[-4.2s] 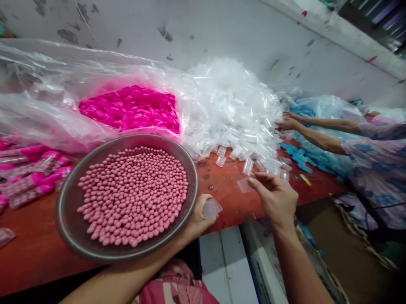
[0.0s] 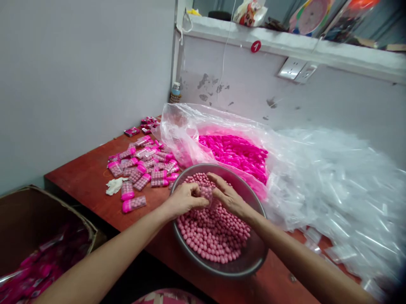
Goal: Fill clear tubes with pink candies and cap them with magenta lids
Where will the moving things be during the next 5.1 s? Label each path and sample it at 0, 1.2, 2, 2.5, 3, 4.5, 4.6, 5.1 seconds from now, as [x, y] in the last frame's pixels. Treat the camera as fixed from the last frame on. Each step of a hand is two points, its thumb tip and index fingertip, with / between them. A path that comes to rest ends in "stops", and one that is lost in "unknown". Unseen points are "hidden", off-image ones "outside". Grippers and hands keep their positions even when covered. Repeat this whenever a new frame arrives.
clear plastic tube: hidden [211, 193] [206, 187] [201, 184] [207, 190] [204, 196] stops
magenta lid: hidden hidden hidden hidden [215, 187] [209, 196] [209, 194] [214, 193]
left hand: [210, 200]/[201, 200] [213, 198]/[215, 190] [207, 188]/[208, 184] [198, 174]/[208, 177] [208, 195]/[214, 189] [207, 197]/[215, 193] [207, 195]/[214, 190] [206, 196]/[213, 188]
right hand: [211, 190]/[207, 174] [217, 201]/[216, 196] [255, 154]/[249, 153] [248, 149]/[248, 147] [219, 191]/[213, 184] [212, 200]/[208, 198] [211, 199]/[207, 193] [226, 188]/[213, 185]

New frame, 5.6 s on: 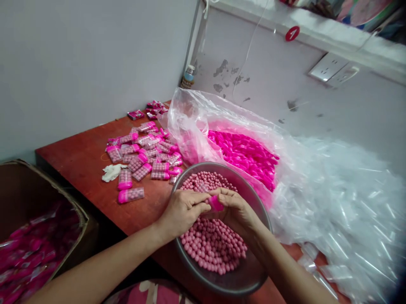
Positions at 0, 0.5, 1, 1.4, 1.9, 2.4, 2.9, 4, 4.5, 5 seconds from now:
clear plastic tube: [208, 203] [173, 142] hidden hidden hidden hidden hidden hidden hidden hidden
clear plastic tube: hidden hidden hidden [221, 195] [222, 204] [218, 194] [221, 197] [220, 191] [217, 193] [215, 197]
magenta lid: [216, 203] [181, 141] hidden hidden hidden hidden hidden hidden hidden hidden
magenta lid: hidden hidden hidden hidden hidden hidden hidden [236, 182] [224, 191] [220, 195]
left hand: [211, 205]/[220, 203] [183, 148]/[179, 135] [208, 196]/[212, 193] [227, 202]/[227, 198] [222, 210]/[231, 206] [219, 199]/[222, 192] [219, 199]/[223, 193] [216, 194]/[221, 190] [219, 196]/[227, 191] [215, 199]/[224, 200]
right hand: [219, 198]/[215, 196] [225, 188]/[221, 183] [210, 200]/[216, 197] [235, 202]/[230, 189] [228, 217]/[226, 208] [247, 195]/[240, 186] [255, 152]/[250, 152] [239, 185]/[234, 180] [227, 196]/[224, 191] [223, 202]/[222, 202]

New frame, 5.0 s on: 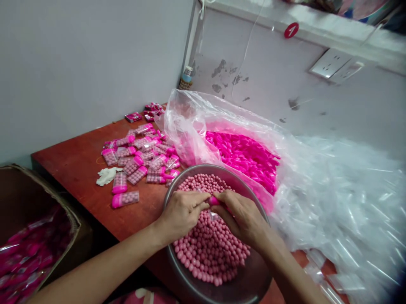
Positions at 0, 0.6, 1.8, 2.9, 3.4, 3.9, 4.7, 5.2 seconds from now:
clear plastic tube: hidden hidden [215, 214] [220, 195] [212, 209] [203, 222] [216, 211] [220, 207]
magenta lid: [214, 200] [220, 194] hidden hidden hidden hidden hidden hidden
left hand: [209, 204]/[218, 205] [208, 196]/[216, 188] [186, 164]/[187, 152] [219, 206]/[218, 196] [212, 200]/[210, 188] [199, 194]/[204, 189] [213, 218]/[220, 213] [218, 208]/[219, 201]
right hand: [216, 207]/[216, 207] [238, 198]/[228, 189] [223, 216]/[218, 205] [226, 218]/[224, 215] [225, 202]/[218, 196] [205, 227]/[205, 225] [223, 221]/[220, 217] [238, 200]/[233, 199]

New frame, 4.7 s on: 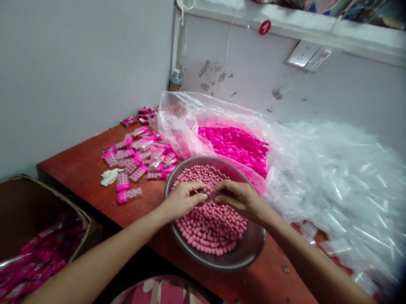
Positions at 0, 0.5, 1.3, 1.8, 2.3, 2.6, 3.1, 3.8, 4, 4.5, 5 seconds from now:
clear plastic tube: [210, 191] [213, 186] [204, 176] [208, 184] [204, 192] [204, 184] [202, 186] [200, 179] [170, 136] hidden hidden
magenta lid: hidden hidden hidden [216, 178] [210, 191] [212, 180] [214, 183] [207, 176] [177, 130] hidden hidden
left hand: [208, 196]/[214, 193] [210, 186]/[211, 182] [204, 178]/[209, 174] [206, 186]/[213, 182] [205, 192]/[213, 190] [204, 180]/[209, 174] [204, 184]/[211, 178] [199, 178]/[204, 169] [176, 139]/[173, 130] [184, 168]/[187, 157] [205, 187]/[212, 180]
right hand: [216, 197]/[214, 195] [228, 180]/[225, 180] [232, 141]/[227, 134] [219, 181]/[212, 173] [214, 196]/[207, 186] [222, 184]/[215, 171] [226, 173]/[213, 172] [210, 167]/[205, 172] [208, 166]/[204, 168] [196, 184]/[197, 182] [214, 189]/[209, 178]

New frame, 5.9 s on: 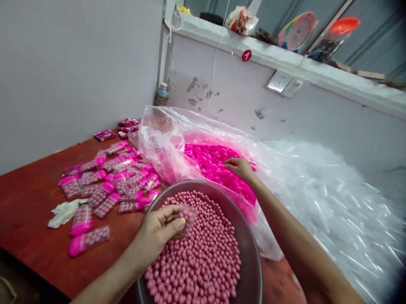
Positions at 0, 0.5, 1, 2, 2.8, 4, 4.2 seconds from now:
clear plastic tube: [187, 219] [186, 218] [185, 219] [180, 241] [183, 225] hidden hidden
magenta lid: hidden hidden [205, 189] [188, 231] [189, 213] hidden hidden
left hand: [189, 219]/[191, 210] [188, 218]/[191, 209] [186, 221]/[191, 210] [182, 240]/[188, 249] [184, 226]/[191, 223] outside outside
right hand: [224, 166]/[222, 167] [210, 177]/[206, 178] [211, 196]/[207, 182] [193, 241]/[199, 244] [189, 239]/[191, 205] [302, 272]/[316, 278] [293, 277]/[305, 268]

